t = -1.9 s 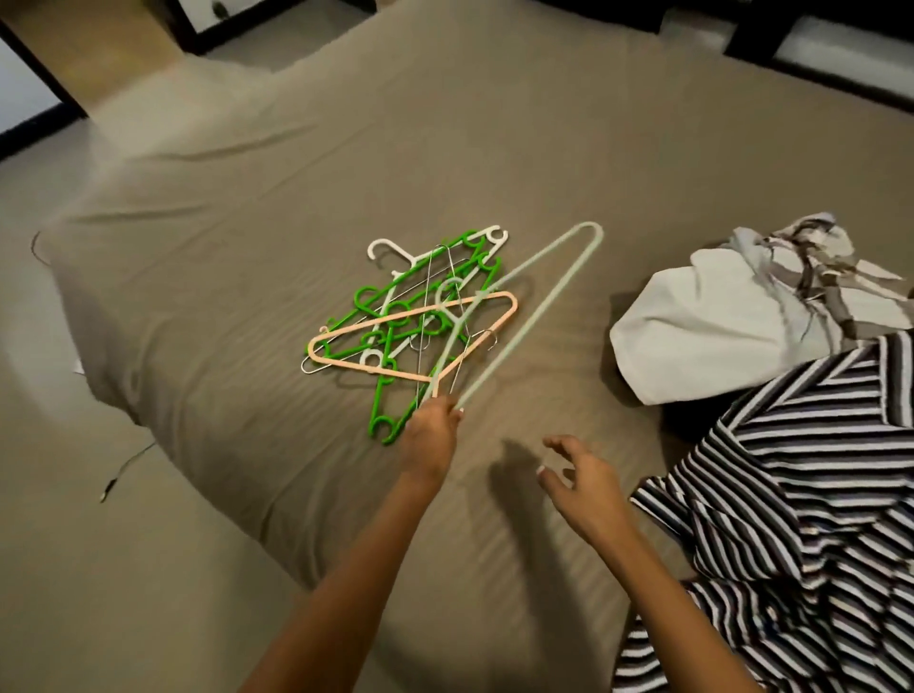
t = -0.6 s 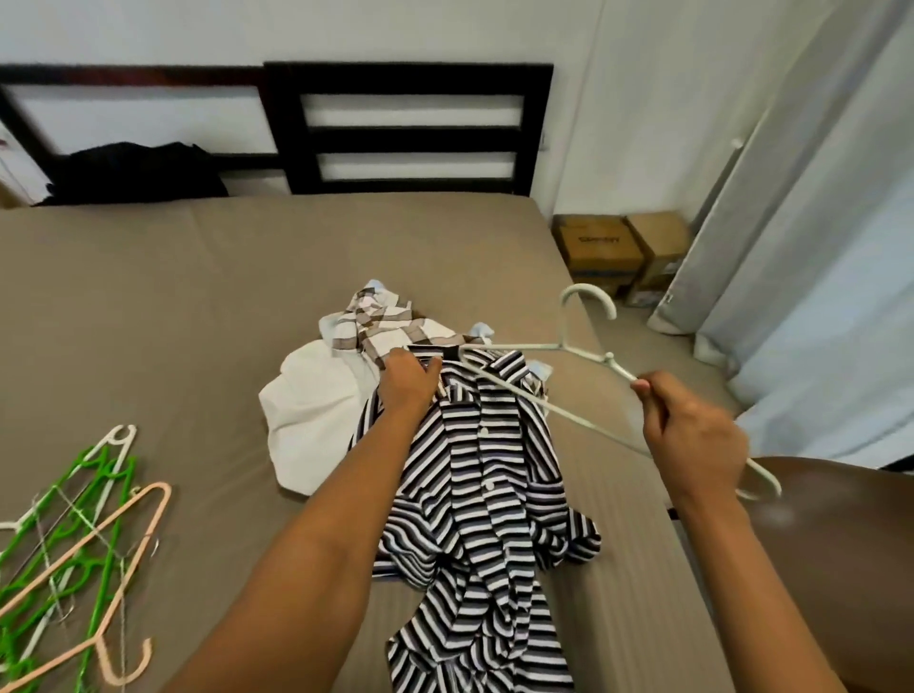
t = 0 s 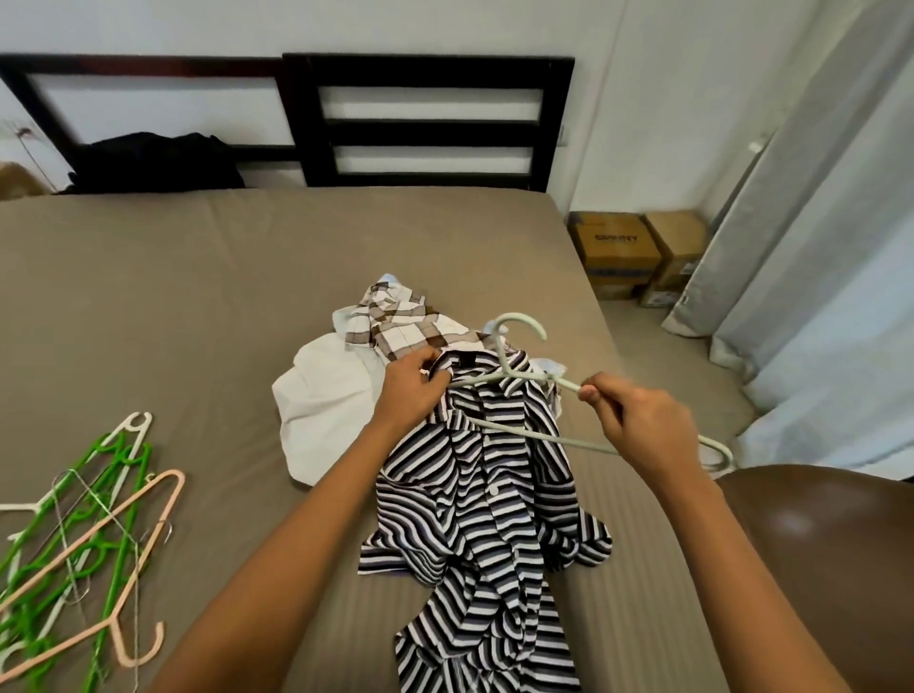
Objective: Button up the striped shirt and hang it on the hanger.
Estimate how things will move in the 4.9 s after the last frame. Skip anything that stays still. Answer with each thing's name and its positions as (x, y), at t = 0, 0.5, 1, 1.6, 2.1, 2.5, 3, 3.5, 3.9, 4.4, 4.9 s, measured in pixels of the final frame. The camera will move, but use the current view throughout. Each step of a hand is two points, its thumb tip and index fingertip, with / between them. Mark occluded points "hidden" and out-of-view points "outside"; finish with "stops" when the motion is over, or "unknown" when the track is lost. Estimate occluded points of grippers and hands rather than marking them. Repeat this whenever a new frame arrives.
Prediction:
pale green plastic hanger: (536, 393) (476, 412) (427, 431) (393, 425) (383, 448) (393, 432) (395, 295) outside hidden hidden hidden
black and white striped shirt: (483, 514) (475, 536) (456, 553) (446, 554) (453, 556) (451, 562) (452, 500) (490, 415) (508, 442) (442, 404) (496, 405)
left hand: (445, 369)/(449, 367) (405, 391)/(425, 392) (414, 427)/(414, 448) (363, 430)/(354, 462) (346, 456)/(334, 486) (376, 436)/(373, 457) (346, 334)/(308, 277) outside outside unknown
right hand: (581, 387)/(586, 396) (523, 393)/(526, 401) (465, 419)/(463, 434) (426, 442)/(480, 430) (515, 413)/(512, 410) (437, 490)/(446, 482) (549, 328)/(530, 295) (791, 136)/(825, 34) unknown

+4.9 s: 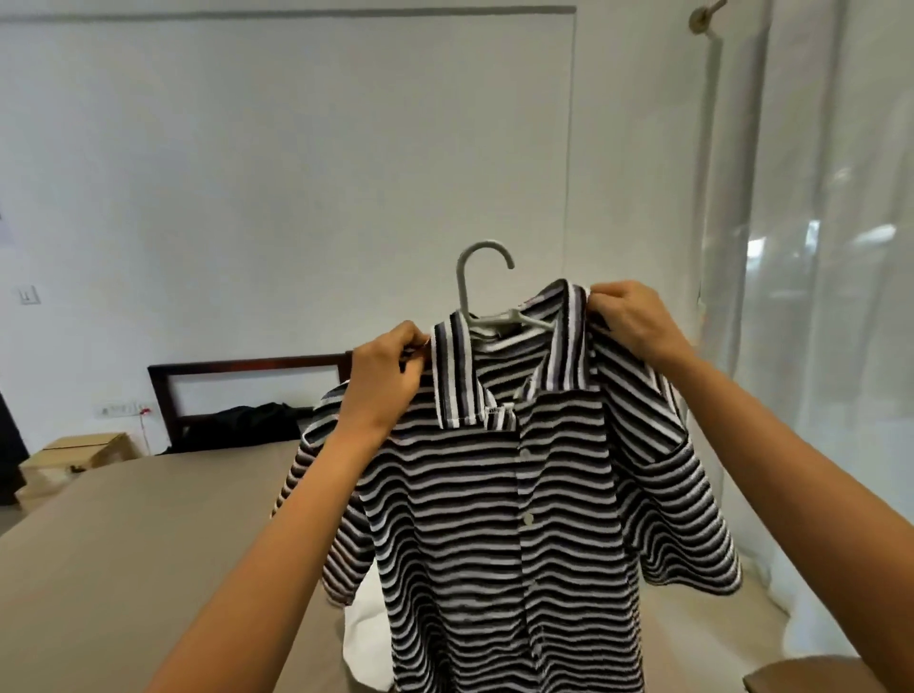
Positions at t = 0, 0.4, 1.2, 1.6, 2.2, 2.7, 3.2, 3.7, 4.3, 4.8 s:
pale green plastic hanger: (496, 320) (499, 312) (515, 282) (564, 298) outside hidden hidden hidden hidden hidden
black and white striped shirt: (517, 507) (505, 513) (491, 511) (545, 514) (903, 513) hidden hidden hidden hidden hidden
left hand: (419, 347)/(424, 347) (395, 357)/(394, 361) (446, 308)/(440, 311) (490, 312)/(485, 309) (890, 273)/(896, 276) unknown
right hand: (582, 302)/(580, 321) (604, 339)/(578, 336) (632, 323)/(616, 320) (672, 331)/(648, 319) outside unknown

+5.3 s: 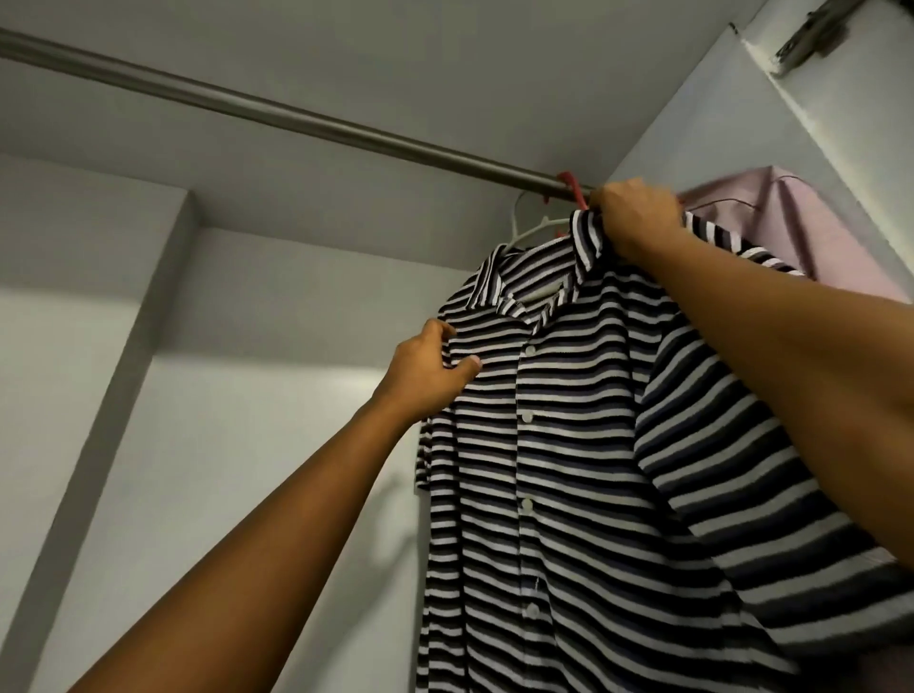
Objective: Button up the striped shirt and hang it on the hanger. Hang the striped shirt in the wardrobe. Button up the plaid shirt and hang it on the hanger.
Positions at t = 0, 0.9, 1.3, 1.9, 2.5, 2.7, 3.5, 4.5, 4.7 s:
pale green plastic hanger: (534, 229) (594, 234) (588, 237) hidden hidden hidden hidden hidden hidden
black and white striped shirt: (571, 457) (664, 475) (695, 526) (695, 526) hidden hidden hidden hidden hidden
left hand: (479, 351)/(455, 324) (586, 402)/(562, 382) (624, 405)/(599, 386) unknown
right hand: (614, 198)/(597, 192) (680, 209)/(674, 194) (710, 268)/(688, 235) unknown

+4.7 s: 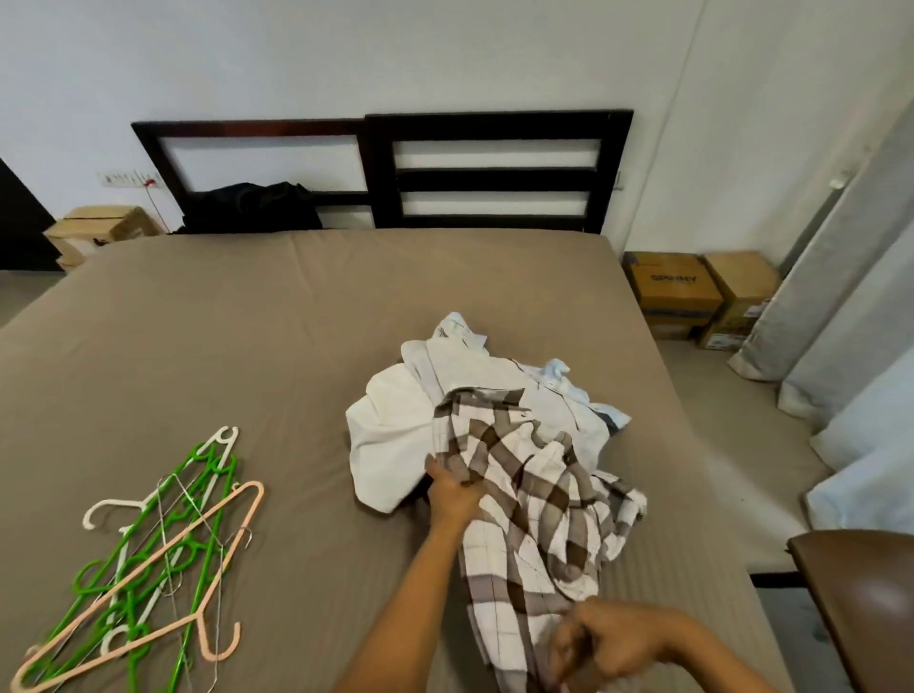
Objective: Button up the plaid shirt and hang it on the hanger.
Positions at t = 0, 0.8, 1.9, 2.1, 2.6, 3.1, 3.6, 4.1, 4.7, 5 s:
brown and white plaid shirt: (531, 522) (508, 619) outside outside outside (570, 627) (515, 566) (525, 566) (537, 563) (535, 566)
left hand: (487, 479)/(444, 451) (488, 543)/(488, 519) unknown
right hand: (565, 666)/(547, 666) (447, 616)/(450, 596) unknown

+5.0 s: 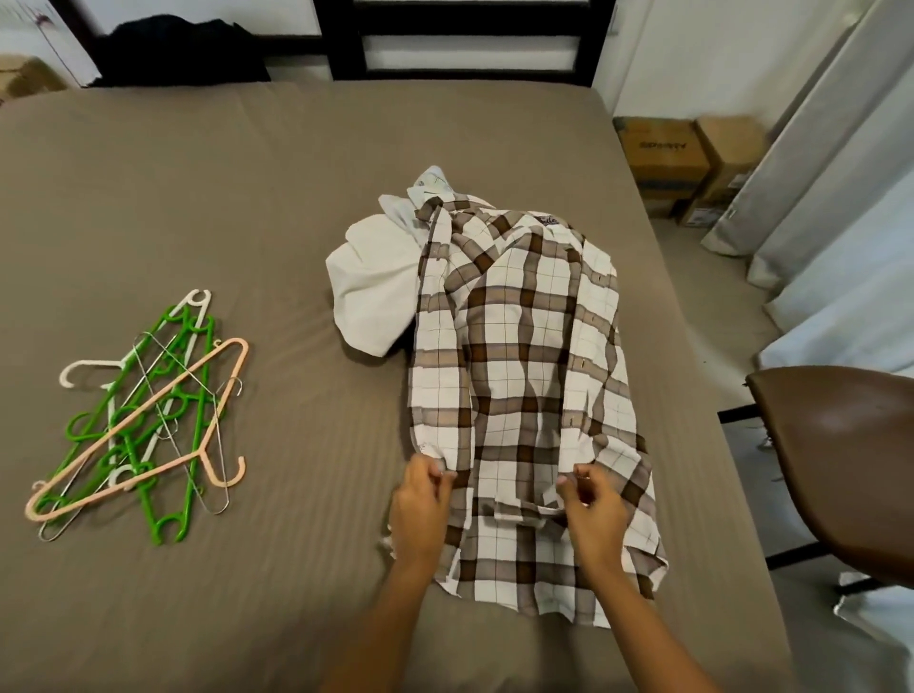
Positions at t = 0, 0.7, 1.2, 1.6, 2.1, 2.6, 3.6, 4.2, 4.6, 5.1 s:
brown and white plaid shirt: (521, 400) (528, 410) (528, 406) (530, 408) (533, 410) (530, 420) (529, 410) stops
left hand: (452, 475)/(439, 480) (495, 504)/(464, 480) (485, 487)/(486, 487) (515, 490)/(504, 491) (521, 489)/(517, 488) (522, 497)/(526, 499) (536, 497)/(544, 519) (526, 500)/(534, 509) (508, 499)/(514, 493) (517, 503)/(501, 477)
right hand: (563, 478)/(565, 475) (588, 516)/(586, 506) (557, 532)/(560, 530) (539, 494)/(539, 495) (539, 494)/(541, 483) (535, 509)/(536, 494) (532, 517)/(537, 513) (527, 508)/(533, 506) (518, 507)/(524, 504) (523, 440)/(542, 443)

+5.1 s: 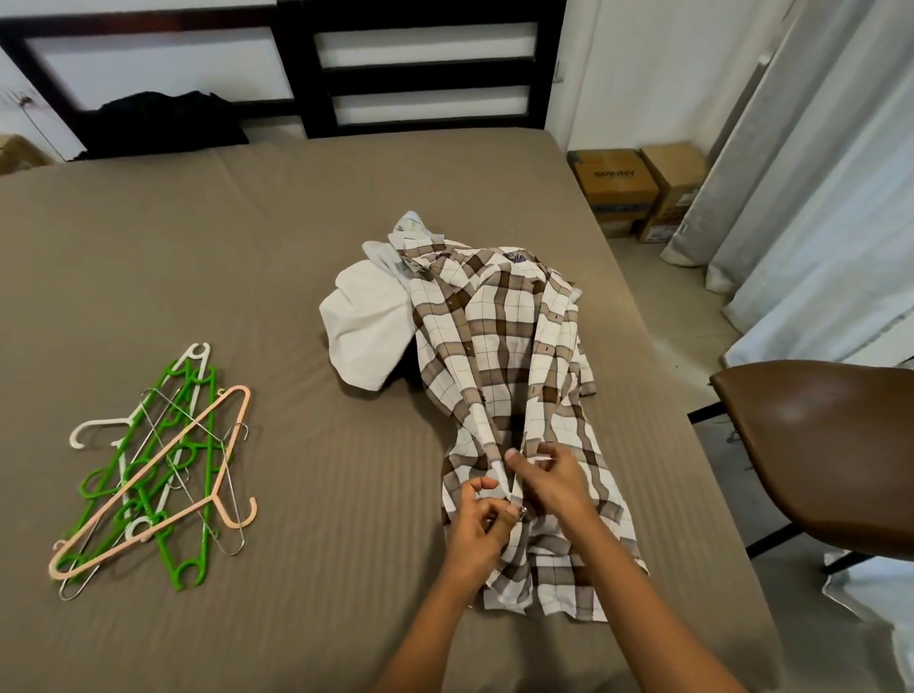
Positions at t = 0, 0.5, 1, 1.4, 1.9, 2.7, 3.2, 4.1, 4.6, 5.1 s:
brown and white plaid shirt: (511, 421) (514, 417) (516, 414) (518, 415) (521, 415) (520, 413) (518, 410) (527, 399) (533, 405) (531, 406)
left hand: (513, 507)/(496, 486) (512, 450)/(512, 451) (519, 450)/(513, 446) (528, 448)/(518, 447) (522, 454)/(523, 453) (524, 452)/(525, 454) (520, 449)/(515, 440) (529, 391)/(533, 395) (536, 400)/(534, 405) (541, 406)/(536, 410)
right hand: (513, 451)/(530, 452) (545, 454)/(538, 466) (528, 457)/(527, 444) (527, 463)/(528, 453) (534, 471)/(530, 457) (524, 459)/(529, 452) (528, 435)/(529, 444) (543, 396)/(542, 380) (549, 416)/(544, 397) (544, 424)/(545, 394)

